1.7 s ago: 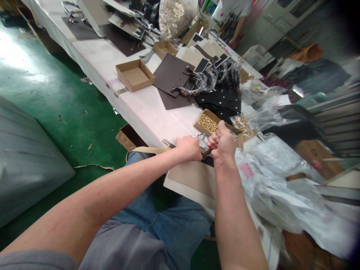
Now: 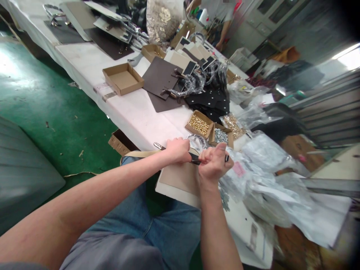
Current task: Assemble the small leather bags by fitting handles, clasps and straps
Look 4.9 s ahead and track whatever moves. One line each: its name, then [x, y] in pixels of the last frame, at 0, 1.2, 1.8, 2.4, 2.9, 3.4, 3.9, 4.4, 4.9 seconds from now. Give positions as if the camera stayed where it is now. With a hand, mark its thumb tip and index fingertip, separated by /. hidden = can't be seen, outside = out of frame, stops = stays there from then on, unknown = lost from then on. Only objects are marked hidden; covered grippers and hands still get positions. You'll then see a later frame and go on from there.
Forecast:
slim dark metal hand tool: [210, 160] [210, 154] [208, 155] [204, 149] [198, 147] [202, 152] [216, 158] [205, 157] [206, 163]
right hand: [224, 141]/[214, 160] [220, 136]/[211, 155] [215, 136]/[209, 155] [214, 115]/[213, 135] [207, 115]/[206, 134] [209, 128]/[204, 146] [233, 142]/[220, 161] [216, 141]/[206, 159] [216, 148]/[204, 164]

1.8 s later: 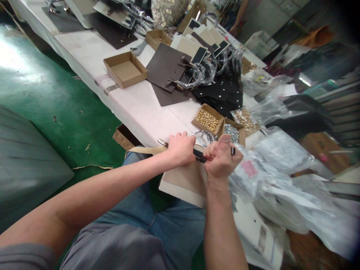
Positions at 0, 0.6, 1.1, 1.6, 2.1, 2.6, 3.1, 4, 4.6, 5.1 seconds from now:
beige and brown leather bag panel with handle: [186, 175] [191, 177] [188, 176] [187, 175] [189, 176] [185, 173] [183, 175] [198, 184] [211, 185] [211, 181]
slim dark metal hand tool: [216, 155] [211, 147] [204, 146] [209, 152] [226, 159] [212, 159] [214, 165] [233, 175] [252, 161] [249, 189]
left hand: [194, 155]/[192, 147] [191, 155]/[193, 148] [193, 156]/[193, 148] [193, 155]/[192, 148] [191, 155]/[192, 149] [191, 155]/[192, 148] [190, 156]/[193, 148] [205, 166]/[202, 156] [205, 173]/[201, 167] [205, 174]/[203, 171]
right hand: [226, 134]/[217, 155] [224, 110]/[221, 132] [216, 110]/[214, 131] [218, 125]/[211, 146] [248, 142]/[230, 163] [226, 141]/[214, 160] [226, 148]/[211, 165] [217, 168]/[221, 171] [231, 152]/[238, 155] [290, 181]/[248, 195]

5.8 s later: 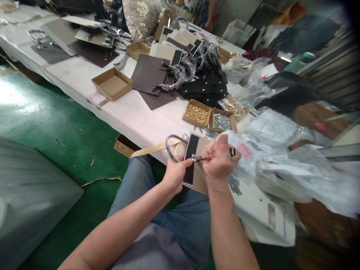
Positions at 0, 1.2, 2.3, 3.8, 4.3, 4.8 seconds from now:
right hand: [224, 135]/[216, 157] [245, 135]/[230, 154] [237, 128]/[226, 149] [229, 126]/[219, 149] [225, 130]/[215, 153] [245, 130]/[229, 151]

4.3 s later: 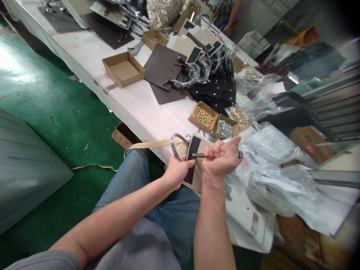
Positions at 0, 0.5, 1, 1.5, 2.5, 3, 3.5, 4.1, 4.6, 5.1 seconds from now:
slim dark metal hand tool: [217, 155] [222, 156] [221, 157] [221, 160] [221, 165] [221, 163] [223, 167] [221, 163] [219, 165] [218, 162]
right hand: [239, 137]/[222, 157] [258, 140]/[235, 158] [252, 141]/[232, 159] unknown

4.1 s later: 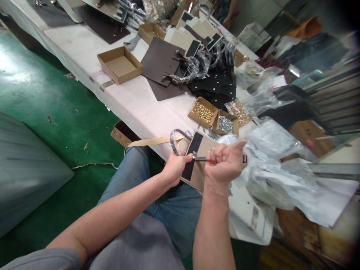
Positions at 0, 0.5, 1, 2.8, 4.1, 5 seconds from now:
beige and brown leather bag panel with handle: [200, 164] [199, 164] [198, 161] [215, 175] [235, 223] [221, 221]
slim dark metal hand tool: [220, 159] [219, 160] [217, 157] [289, 202] [268, 214] [268, 214]
left hand: [199, 154]/[194, 156] [197, 155]/[194, 154] [196, 155]/[193, 156] [212, 164]/[206, 162] [218, 241]/[233, 235] [202, 255]/[218, 249]
right hand: [242, 139]/[224, 161] [259, 144]/[234, 162] [240, 138]/[222, 160] [281, 173]/[280, 192] [249, 237]/[248, 198] [262, 262]/outside

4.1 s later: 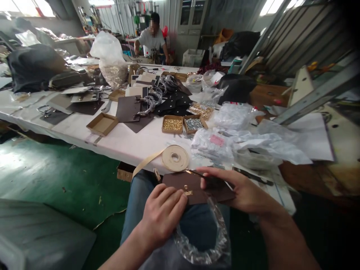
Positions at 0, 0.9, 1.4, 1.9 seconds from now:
beige and brown leather bag panel with handle: [194, 189] [181, 191] [182, 193] [227, 207]
left hand: [184, 206]/[192, 198] [164, 213]/[173, 206] [161, 187]/[155, 182] [178, 164]/[172, 154]
right hand: [210, 196]/[198, 169] [217, 206]/[236, 214] [195, 176]/[207, 166] [239, 194]/[250, 169]

